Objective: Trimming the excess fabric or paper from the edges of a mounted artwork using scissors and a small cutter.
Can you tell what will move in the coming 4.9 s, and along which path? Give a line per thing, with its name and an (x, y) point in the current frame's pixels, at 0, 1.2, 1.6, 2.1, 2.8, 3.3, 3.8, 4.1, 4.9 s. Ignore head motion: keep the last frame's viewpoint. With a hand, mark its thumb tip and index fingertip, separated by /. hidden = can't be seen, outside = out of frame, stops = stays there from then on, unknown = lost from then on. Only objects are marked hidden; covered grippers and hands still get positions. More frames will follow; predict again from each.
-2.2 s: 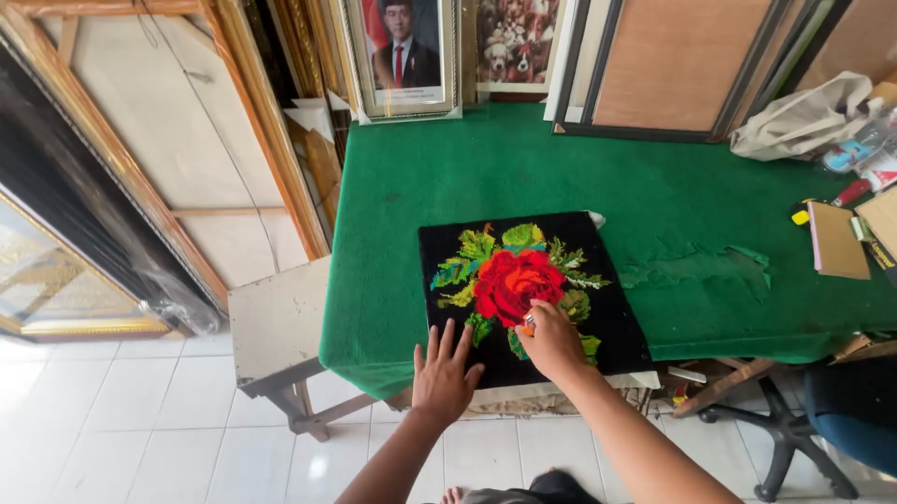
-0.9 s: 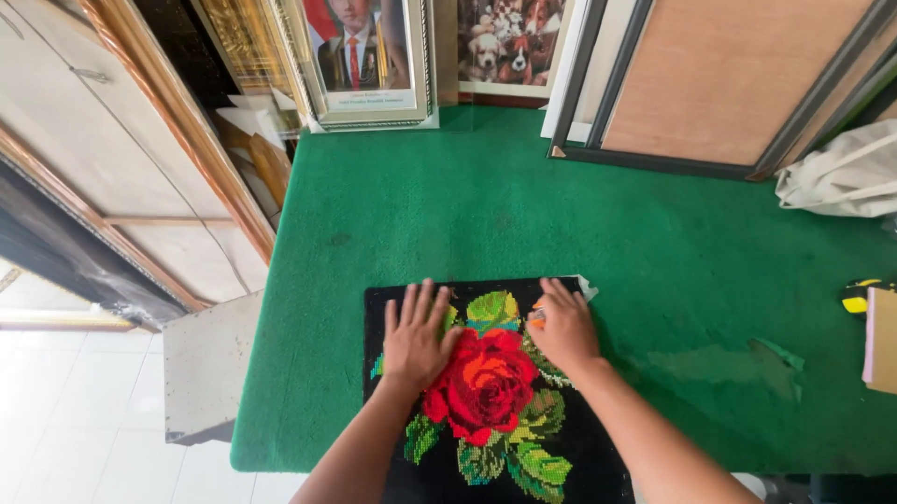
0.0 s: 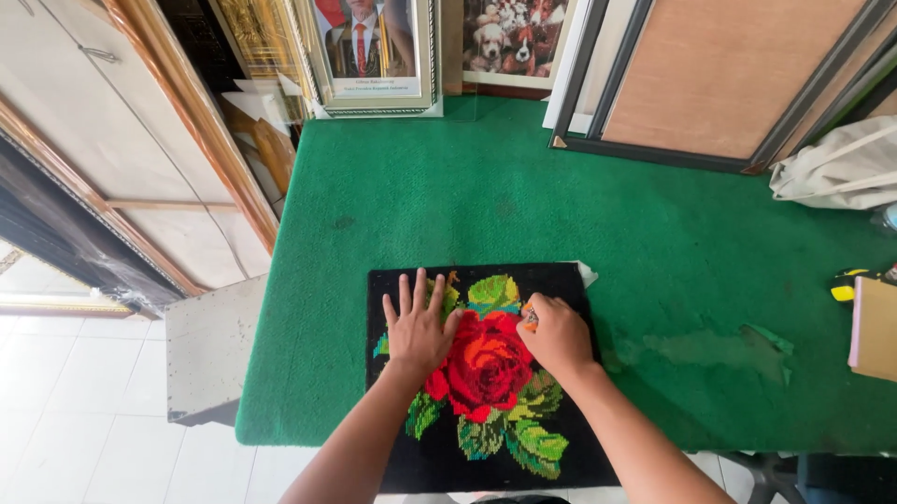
black mounted rose embroidery: (488, 372) (471, 404) (475, 388) (471, 396) stops
small metal and orange hand tool: (530, 322) outside outside outside outside outside outside outside outside
left hand: (460, 309)/(440, 277) outside outside outside outside (412, 497)/outside (416, 494)/outside (414, 503)/outside outside
right hand: (526, 322)/(531, 320) outside outside outside outside outside outside (439, 496)/outside (420, 502)/outside

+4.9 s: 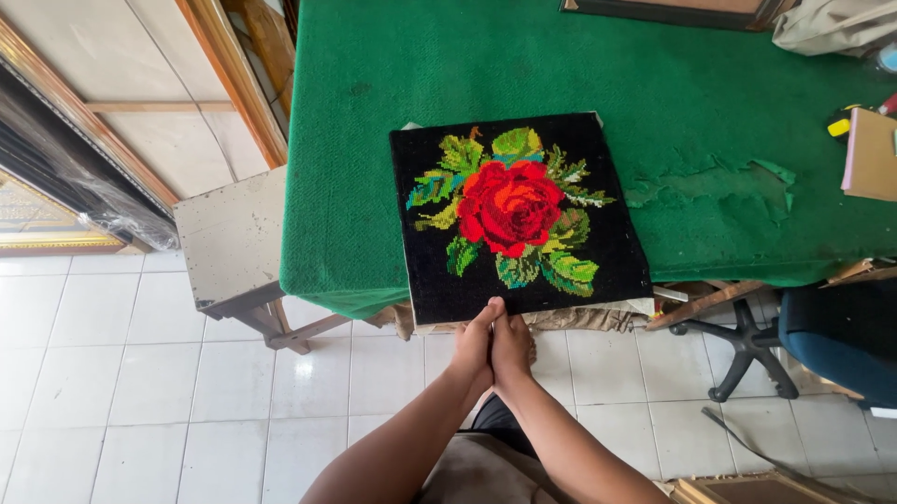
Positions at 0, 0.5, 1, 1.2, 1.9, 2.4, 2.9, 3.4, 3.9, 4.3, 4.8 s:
black mounted rose embroidery: (514, 214) (516, 213) (536, 209) stops
small metal and orange hand tool: (492, 336) (514, 353) (527, 348) (507, 353) (506, 340) (513, 356) (496, 347) (495, 340) (494, 337) (511, 361) (483, 364)
left hand: (506, 296)/(489, 319) (481, 355)/(458, 330) (483, 328)/(474, 325) (485, 322)/(474, 323) (486, 324)/(476, 348) (481, 316)/(479, 321) (484, 316)/(476, 318) (490, 312)/(484, 319) (515, 314)/(499, 319) (480, 343)/(457, 321) (459, 331)/(454, 330)
right hand: (478, 304)/(482, 330) (494, 330)/(498, 321) (516, 321)/(524, 318) (491, 328)/(495, 326) (485, 325)/(497, 328) (505, 328)/(501, 332) (493, 315)/(492, 327) (491, 307)/(494, 326) (486, 309)/(484, 323) (509, 329)/(497, 332) (480, 332)/(468, 347)

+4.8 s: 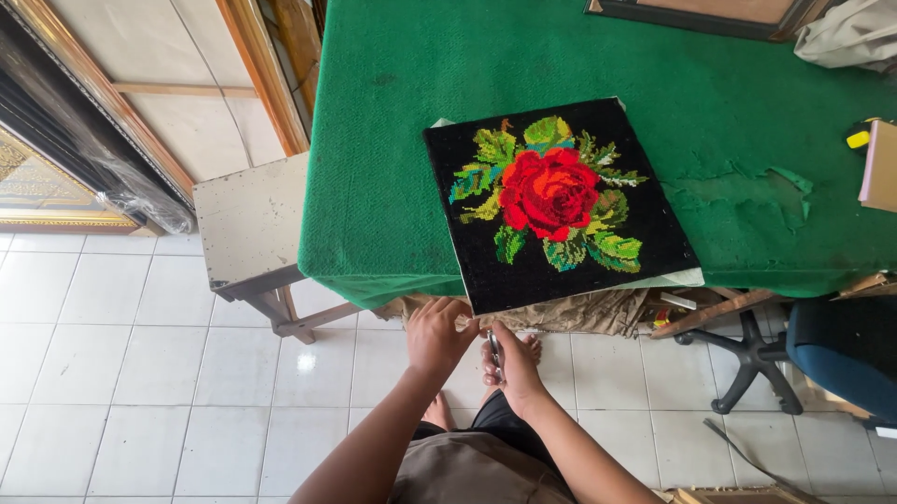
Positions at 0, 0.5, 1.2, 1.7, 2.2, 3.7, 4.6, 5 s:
small metal and orange hand tool: (496, 353) (515, 340) (515, 332) (521, 331) (509, 329) (495, 346) (495, 339) (490, 332)
left hand: (473, 319)/(469, 318) (480, 324)/(477, 319) (479, 323)/(474, 327) (483, 324)/(479, 336) (492, 323)/(477, 313) (473, 306)/(480, 321) (475, 301)/(475, 315) (500, 300)/(495, 320)
right hand: (495, 321)/(482, 336) (486, 323)/(501, 320) (485, 318)/(497, 319) (493, 321)/(507, 317) (499, 310)/(505, 309) (494, 320)/(478, 330) (486, 297)/(487, 317) (486, 301)/(485, 323)

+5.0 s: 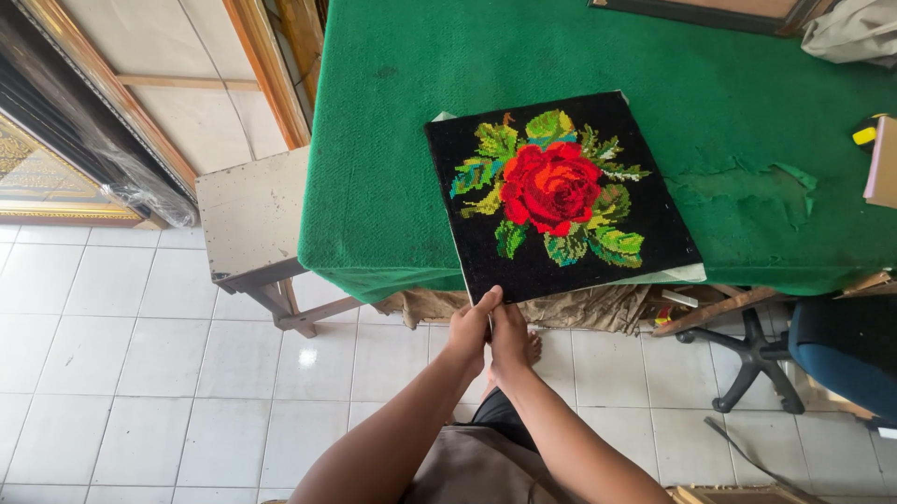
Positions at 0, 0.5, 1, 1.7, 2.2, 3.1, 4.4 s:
small metal and orange hand tool: (491, 325) (497, 331) (537, 331) (610, 326) (646, 327) (565, 324) (548, 299)
left hand: (501, 293)/(496, 313) (456, 263)/(482, 281) (483, 292)/(479, 298) (488, 275)/(486, 298) (537, 296)/(530, 292) (541, 269)/(544, 288) (556, 263)/(548, 286)
right hand: (487, 294)/(486, 316) (487, 292)/(488, 319) (526, 299)/(531, 320) (616, 294)/(610, 297) (629, 294)/(638, 301) (558, 291)/(549, 300) (552, 266)/(547, 280)

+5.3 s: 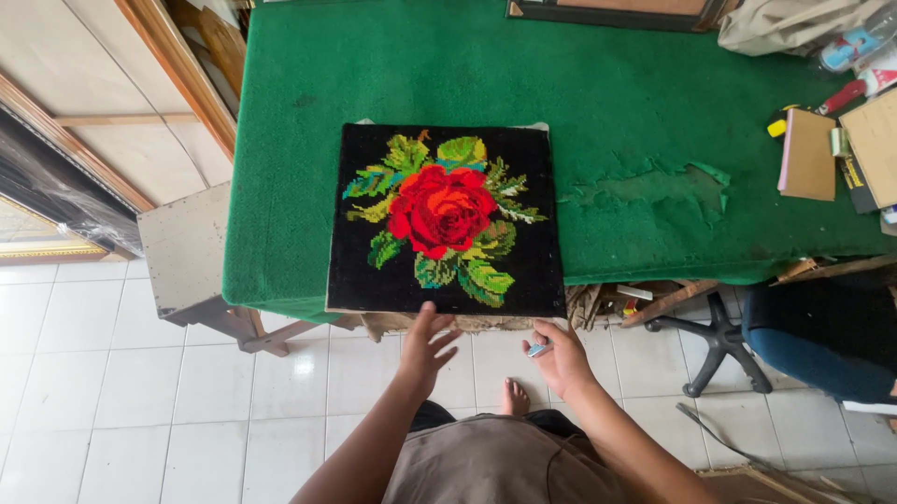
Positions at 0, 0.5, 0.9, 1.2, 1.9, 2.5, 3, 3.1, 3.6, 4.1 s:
small metal and orange hand tool: (540, 349) (534, 360) (531, 346) (532, 342) (535, 345) (507, 346) (505, 328) stops
left hand: (430, 302)/(444, 311) (482, 294)/(479, 305) (478, 297)/(478, 301) (505, 304)/(503, 309) (489, 291)/(486, 309) (480, 294)/(492, 300) (481, 293)/(489, 302) (480, 289)/(489, 297) (478, 291)/(486, 294) (498, 276)/(499, 292)
right hand: (534, 324)/(541, 321) (518, 329)/(522, 324) (534, 301)/(540, 316) (535, 303)/(542, 319) (535, 303)/(540, 314) (501, 314)/(500, 317) (502, 288)/(506, 309) (503, 288)/(509, 310) (500, 286)/(507, 308) (504, 284)/(505, 297)

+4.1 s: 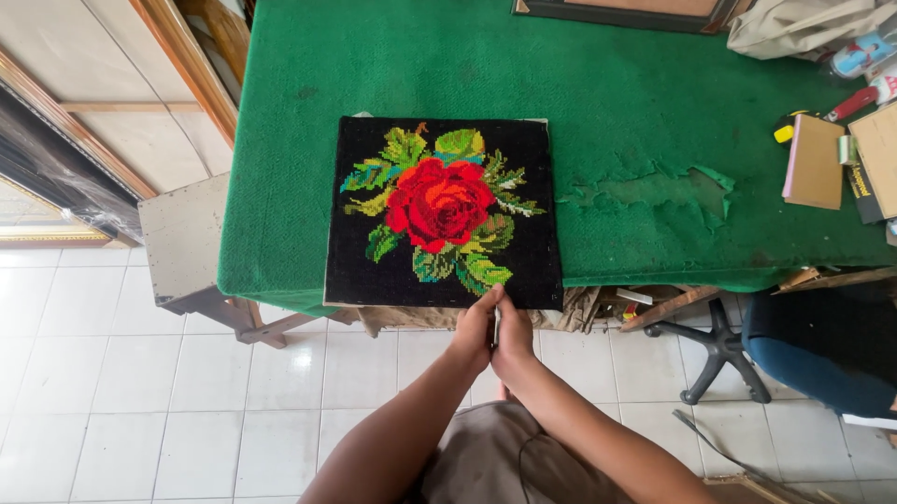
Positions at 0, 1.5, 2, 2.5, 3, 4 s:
small metal and orange hand tool: (495, 326) (550, 326) (562, 343) (570, 336) (555, 333) (554, 353)
left hand: (491, 279)/(492, 295) (530, 319)/(523, 329) (515, 312)/(507, 318) (513, 314)/(502, 310) (513, 313)/(501, 319) (523, 320)/(511, 322)
right hand: (497, 287)/(498, 301) (531, 326)/(542, 321) (540, 335)/(550, 333) (545, 323)/(545, 323) (530, 320)/(531, 329) (536, 324)/(545, 330)

